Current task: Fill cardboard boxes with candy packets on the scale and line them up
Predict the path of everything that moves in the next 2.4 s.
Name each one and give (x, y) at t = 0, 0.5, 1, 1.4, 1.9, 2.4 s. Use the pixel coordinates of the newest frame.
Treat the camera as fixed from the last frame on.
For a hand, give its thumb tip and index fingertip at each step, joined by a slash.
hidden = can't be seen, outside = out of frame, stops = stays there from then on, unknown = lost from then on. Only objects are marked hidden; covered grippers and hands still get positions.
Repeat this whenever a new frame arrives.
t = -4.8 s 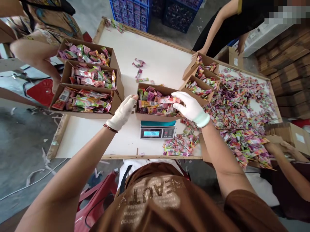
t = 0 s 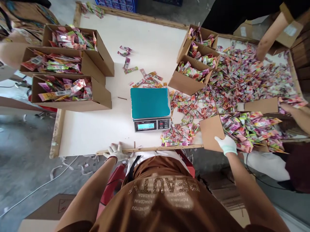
cardboard box of candy packets: (240, 132) (239, 132) (224, 123) (175, 59) (159, 52) (161, 60)
right hand: (215, 137)/(220, 138) (215, 137)/(220, 139) (217, 127)/(220, 129) (183, 91)/(194, 99) (167, 88)/(172, 87) (171, 92)/(172, 91)

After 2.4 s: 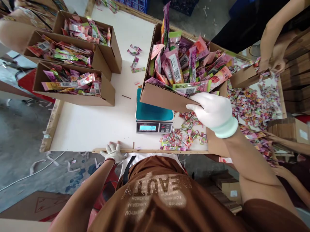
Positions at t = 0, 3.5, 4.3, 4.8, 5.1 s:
cardboard box of candy packets: (184, 71) (200, 115) (200, 114) (215, 107) (167, 90)
left hand: (127, 154)/(117, 142) (141, 148)/(139, 142) unknown
right hand: (188, 101)/(188, 100) (190, 123)/(191, 125) (191, 124)/(193, 124) (214, 124)/(219, 130) (172, 111)/(171, 110)

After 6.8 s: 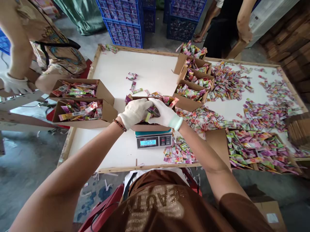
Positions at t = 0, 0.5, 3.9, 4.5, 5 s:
handful of candy packets: (152, 113) (219, 105) hidden hidden hidden
handful of candy packets: hidden hidden hidden (144, 122) (191, 88)
left hand: (147, 111)/(150, 106) (182, 105)/(191, 91) unknown
right hand: (149, 120)/(146, 100) (219, 103)/(219, 103) (147, 115)/(149, 89) (136, 116)/(138, 109) (194, 89)/(196, 84)

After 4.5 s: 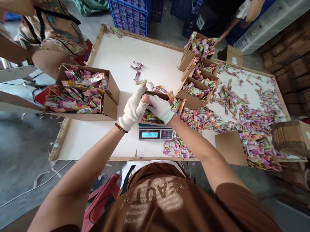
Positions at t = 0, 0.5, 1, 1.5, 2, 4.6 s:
cardboard box of candy packets: (194, 93) (194, 93) (194, 93) (194, 93) (194, 93) (168, 88)
handful of candy packets: (153, 113) (212, 81) hidden hidden hidden hidden
small bunch of candy packets: hidden hidden hidden (169, 104) (220, 117) hidden
left hand: (146, 97)/(147, 85) (133, 75)/(149, 80) (97, 103)/(115, 102) (106, 117)/(116, 113) (114, 111)/(124, 108) unknown
right hand: (146, 106)/(147, 99) (218, 83)/(217, 79) (203, 113)/(205, 96) (168, 112)/(166, 109) (218, 118)/(217, 112) (176, 110)/(175, 111)

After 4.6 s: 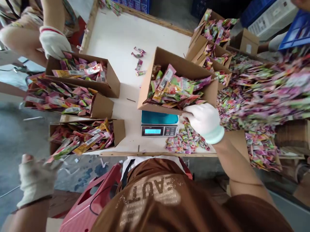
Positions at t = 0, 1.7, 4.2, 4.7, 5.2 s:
cardboard box of candy packets: (177, 84) (167, 104) stops
yellow and pink candy packet: hidden hidden (192, 136) (210, 101) (191, 109)
right hand: (186, 111)/(184, 112) (188, 127)/(194, 122) (194, 136)/(192, 136) (209, 106)/(204, 103) (257, 84)/(241, 86)

